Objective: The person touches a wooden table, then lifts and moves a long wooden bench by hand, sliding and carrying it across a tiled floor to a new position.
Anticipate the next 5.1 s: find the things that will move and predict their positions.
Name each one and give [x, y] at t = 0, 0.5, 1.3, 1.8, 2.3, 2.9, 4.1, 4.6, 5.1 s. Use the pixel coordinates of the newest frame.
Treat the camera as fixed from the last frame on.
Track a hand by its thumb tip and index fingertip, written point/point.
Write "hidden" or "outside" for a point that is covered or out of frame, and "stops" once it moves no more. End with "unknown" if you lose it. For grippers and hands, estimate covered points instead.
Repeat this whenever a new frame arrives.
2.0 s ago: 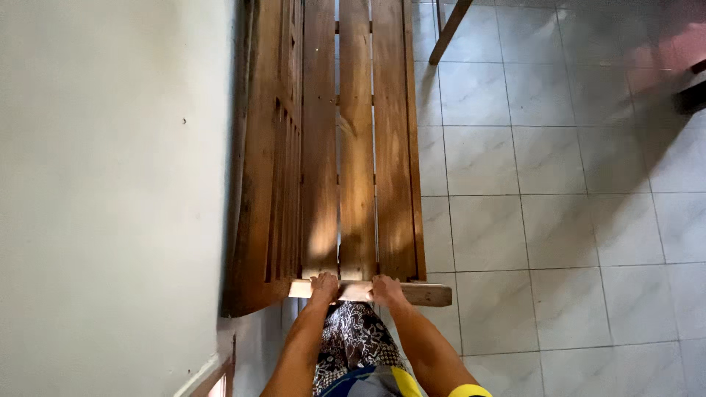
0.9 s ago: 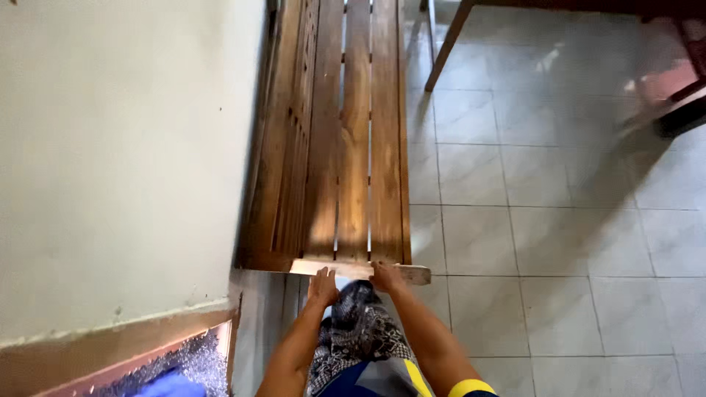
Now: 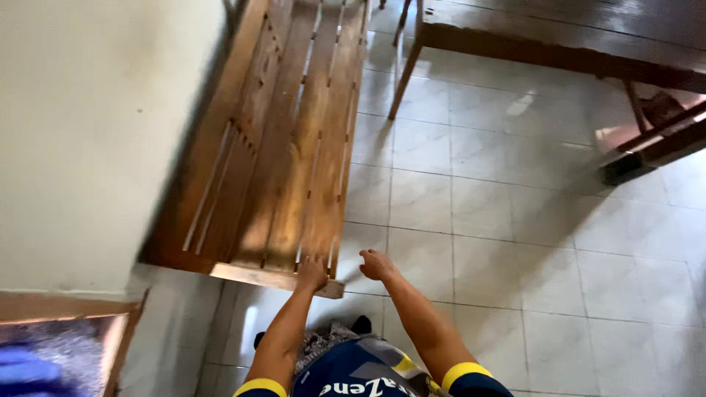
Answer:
left hand: [324, 269]/[322, 251] [364, 252]/[362, 236] [350, 184]/[349, 172] [352, 130]/[348, 126] [365, 99]/[359, 93] [355, 62]/[349, 57] outside outside outside
right hand: [359, 265]/[359, 251] [398, 254]/[399, 240] [394, 173]/[395, 163] [389, 121]/[386, 113] [398, 84]/[392, 78] [385, 46]/[380, 38] outside outside outside

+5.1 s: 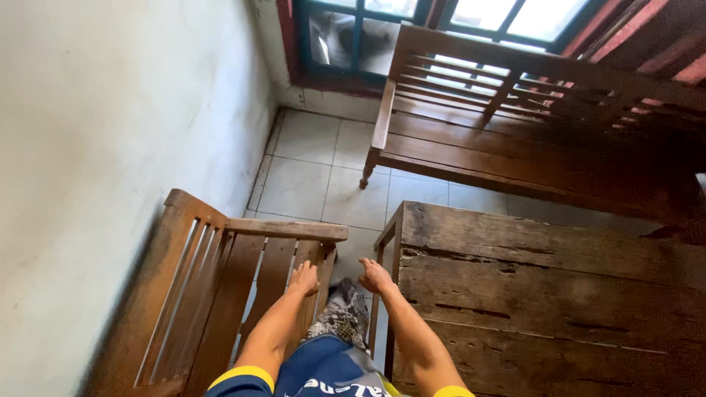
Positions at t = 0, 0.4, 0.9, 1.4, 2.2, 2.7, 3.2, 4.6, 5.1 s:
left hand: [319, 281]/[316, 269] [320, 239]/[317, 228] [311, 204]/[308, 199] [303, 190]/[298, 186] [306, 185]/[290, 189] [294, 193]/[279, 200] [269, 209]/[251, 217] [284, 240]/[284, 270] [276, 223]/[281, 255]
right hand: [359, 275]/[358, 255] [360, 229]/[359, 212] [356, 198]/[354, 183] [338, 164]/[331, 152] [314, 144]/[300, 141] [299, 149]/[284, 148] [260, 165]/[242, 167] [252, 224]/[240, 246] [245, 219]/[236, 245]

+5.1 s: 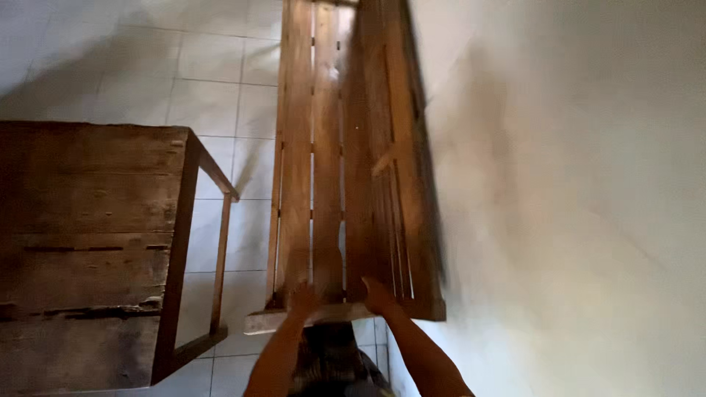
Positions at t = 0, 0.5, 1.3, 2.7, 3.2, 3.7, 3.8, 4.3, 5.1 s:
long slatted wooden bench: [353, 154] [353, 154] [347, 206] [352, 226] [352, 234] [353, 241] stops
left hand: [326, 309]/[312, 276] [335, 326]/[313, 289] [317, 313]/[317, 287] [317, 336]/[319, 307] [320, 351]/[319, 318] [317, 356]/[319, 324] [318, 359]/[319, 326] [316, 365]/[317, 336] [319, 363]/[312, 339]
right hand: [359, 303]/[359, 273] [354, 321]/[354, 288] [362, 322]/[359, 298] [365, 344]/[360, 318] [364, 353]/[359, 324] [365, 360]/[361, 336] [363, 362]/[360, 332] [366, 361]/[359, 335] [356, 366]/[357, 330]

